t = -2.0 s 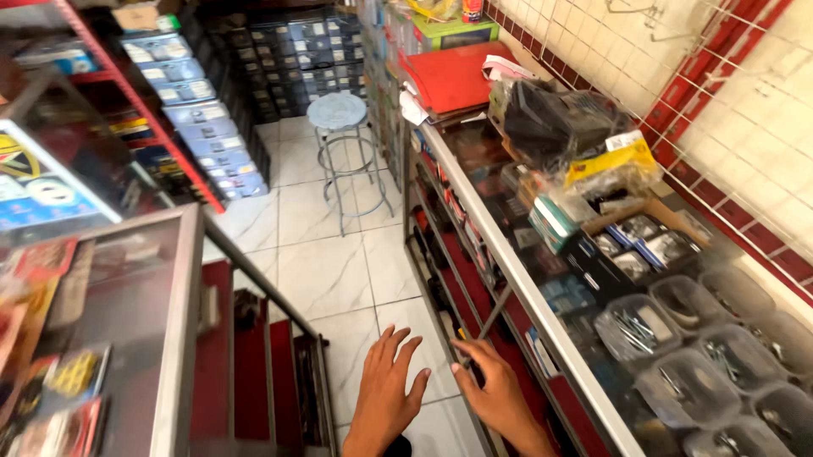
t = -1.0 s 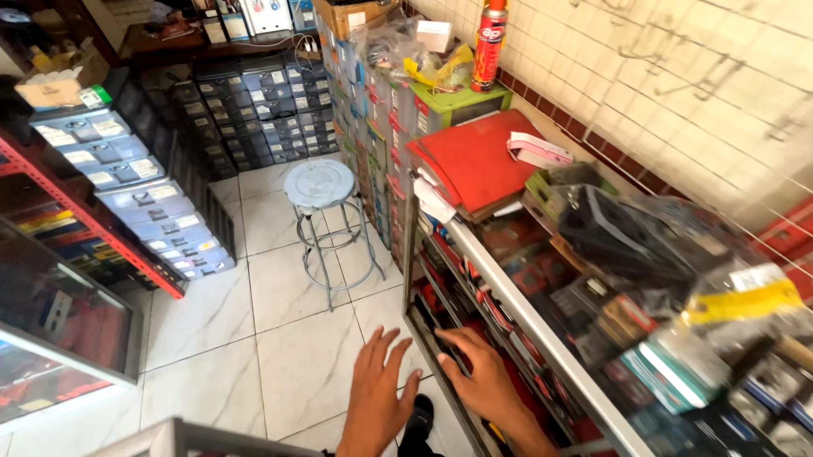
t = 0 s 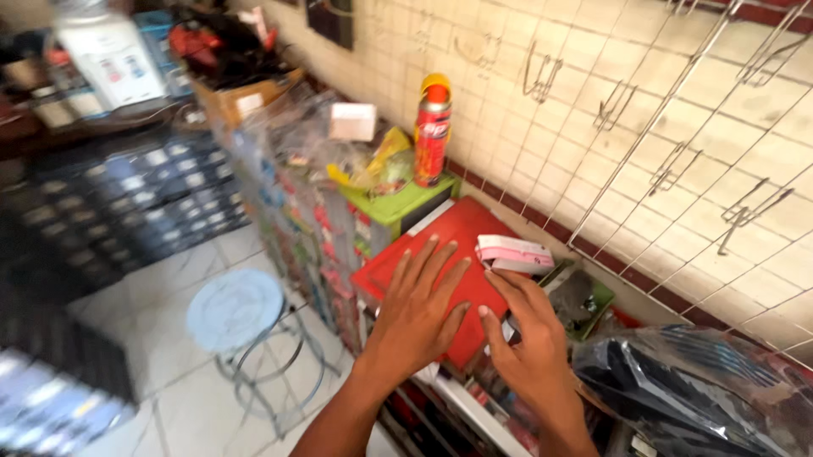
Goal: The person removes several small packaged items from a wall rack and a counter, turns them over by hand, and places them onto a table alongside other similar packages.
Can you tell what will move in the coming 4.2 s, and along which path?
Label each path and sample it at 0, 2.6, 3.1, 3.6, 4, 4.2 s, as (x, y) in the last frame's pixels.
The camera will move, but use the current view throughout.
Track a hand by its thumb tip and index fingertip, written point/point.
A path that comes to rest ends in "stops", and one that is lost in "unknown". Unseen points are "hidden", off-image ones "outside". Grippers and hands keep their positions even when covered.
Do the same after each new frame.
right hand: (482, 309)/(491, 271) outside unknown

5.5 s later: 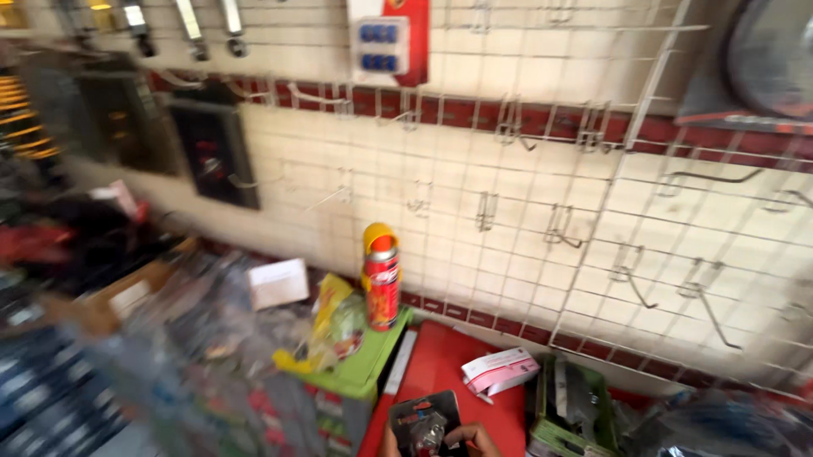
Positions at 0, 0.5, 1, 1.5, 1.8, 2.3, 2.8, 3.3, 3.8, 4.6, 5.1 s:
grey blister pack with red hook: (427, 429) outside outside outside hidden hidden hidden hidden hidden hidden hidden
left hand: (427, 439)/(415, 400) outside outside outside unknown
right hand: (455, 444)/(447, 434) outside outside outside unknown

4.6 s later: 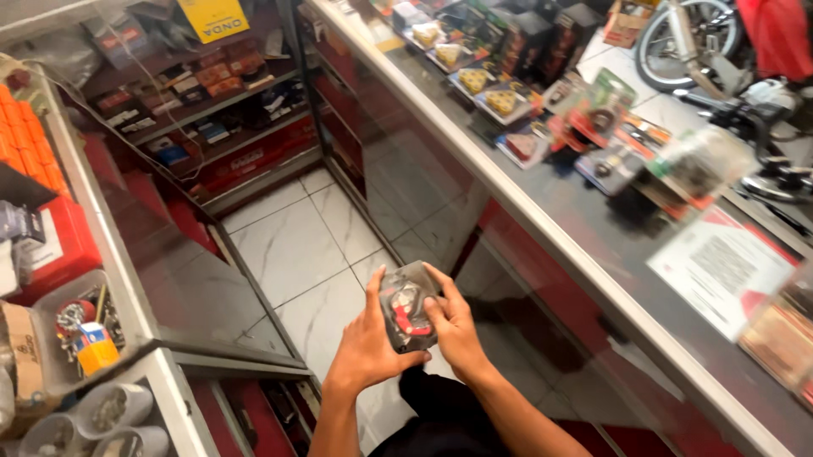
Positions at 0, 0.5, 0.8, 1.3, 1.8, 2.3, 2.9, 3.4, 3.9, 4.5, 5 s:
grey blister pack with red hook: (410, 306) (350, 205) (329, 145) (310, 74) (312, 25) (304, 3) outside outside outside outside outside
left hand: (428, 357)/(378, 264) (368, 239)/(315, 173) (345, 174)/(288, 115) (317, 95)/(282, 45) (313, 41)/outside (292, 15)/outside outside outside outside outside outside
right hand: (426, 299)/(424, 266) (363, 198)/(359, 180) (346, 143)/(345, 128) (326, 77)/(326, 65) (327, 30)/(329, 21) (317, 10)/(321, 8) outside outside outside outside outside

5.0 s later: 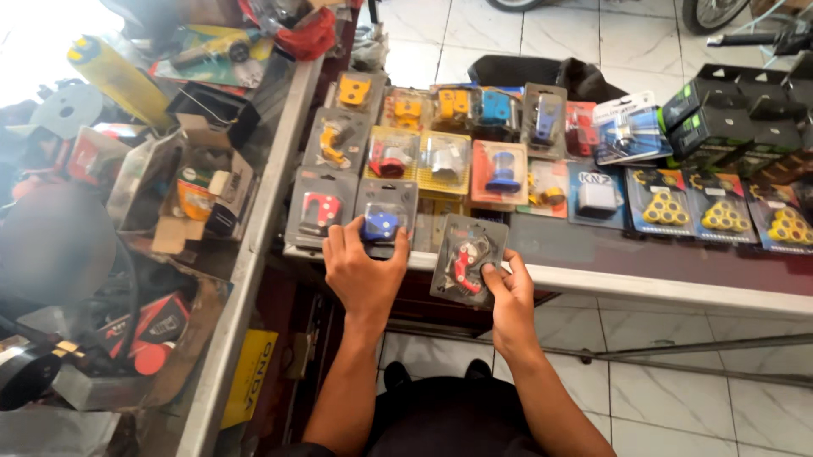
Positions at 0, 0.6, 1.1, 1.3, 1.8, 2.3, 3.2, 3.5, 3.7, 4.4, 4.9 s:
grey blister pack with red hook: (469, 260) (478, 251) (472, 246) (471, 245) (447, 245) (443, 247) (428, 251) (428, 252) (427, 253) (474, 245) (483, 246)
grey blister pack with blue hook: (382, 218) (415, 228) (417, 234) (417, 237) (423, 224) stops
left hand: (402, 230)/(365, 220) (430, 245)/(398, 229) (434, 252)/(403, 235) (434, 255)/(406, 235) (422, 287)/(420, 235) (400, 274)/(396, 248) (405, 279)/(398, 252) (408, 277)/(394, 253) (409, 278)/(393, 256) (429, 273)/(436, 245) (435, 265)/(438, 240)
right hand: (486, 265)/(488, 249) (496, 257)/(496, 240) (490, 250)/(488, 236) (489, 248)/(486, 236) (462, 248)/(460, 236) (459, 246)/(455, 235) (444, 246)/(436, 237) (440, 249)/(432, 236) (441, 250)/(432, 235) (493, 250)/(490, 229) (503, 251)/(499, 232)

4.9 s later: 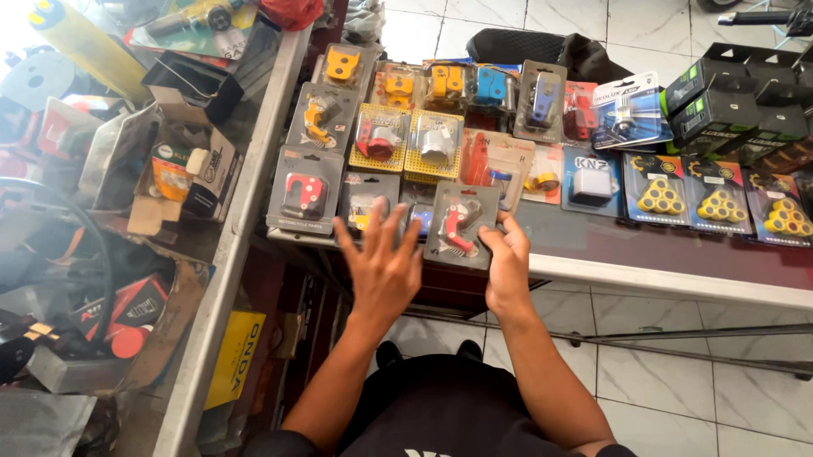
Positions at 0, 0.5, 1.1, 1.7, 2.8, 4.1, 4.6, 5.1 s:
grey blister pack with red hook: (461, 225) (440, 221) (438, 219) (429, 213) (447, 208) stops
orange blister pack with blue part: (498, 169) (498, 169) (498, 169) (498, 169) (514, 175) (502, 131) (504, 128) (506, 139)
orange-green blister pack with yellow part: (544, 176) (544, 176) (544, 176) (544, 176) (544, 176) (544, 176) (540, 139) (538, 142)
left hand: (414, 247)/(415, 222) (399, 246)/(397, 229) (395, 247)/(400, 226) (403, 249)/(405, 228) (465, 159)/(480, 126) (467, 148)/(471, 103) (485, 169)/(502, 85) (483, 163)/(501, 101)
right hand: (482, 228)/(479, 207) (457, 225)/(453, 207) (456, 221)/(459, 201) (447, 218)/(449, 196) (471, 210)/(537, 165) (500, 147)/(537, 120) (538, 165)/(533, 119) (536, 167)/(533, 121)

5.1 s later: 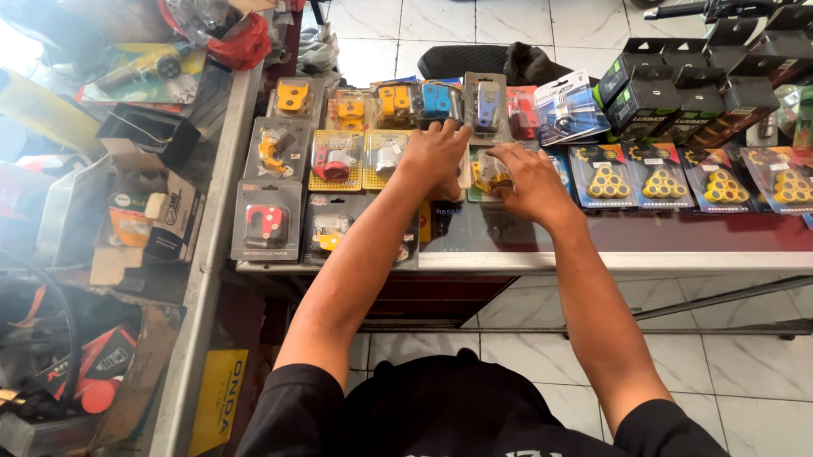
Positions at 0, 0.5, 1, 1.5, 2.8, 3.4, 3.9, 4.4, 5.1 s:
orange blister pack with blue part: (462, 171) (455, 177) (436, 181) (437, 181) (417, 168) stops
orange-green blister pack with yellow part: (489, 174) (483, 180) (479, 189) stops
blue KNZ blister pack: (561, 165) (538, 176) (517, 187) (523, 186) (565, 176) stops
white-blue light bulb pack: (570, 108) (570, 108) (570, 108) (570, 108) (541, 96) (536, 113) (671, 51) stops
left hand: (448, 192)/(460, 134) (444, 203)/(454, 140) (436, 213)/(430, 150) (451, 210)/(434, 149) (500, 136)/(500, 135) (497, 144)/(504, 131) (494, 157)/(505, 129) (587, 156)/(601, 107) outside
right hand: (497, 194)/(490, 152) (498, 198)/(493, 155) (516, 207)/(508, 167) (511, 188)/(507, 151) (540, 151)/(524, 116) (532, 159)/(521, 116) (513, 177)/(520, 131) (599, 167)/(613, 119) outside

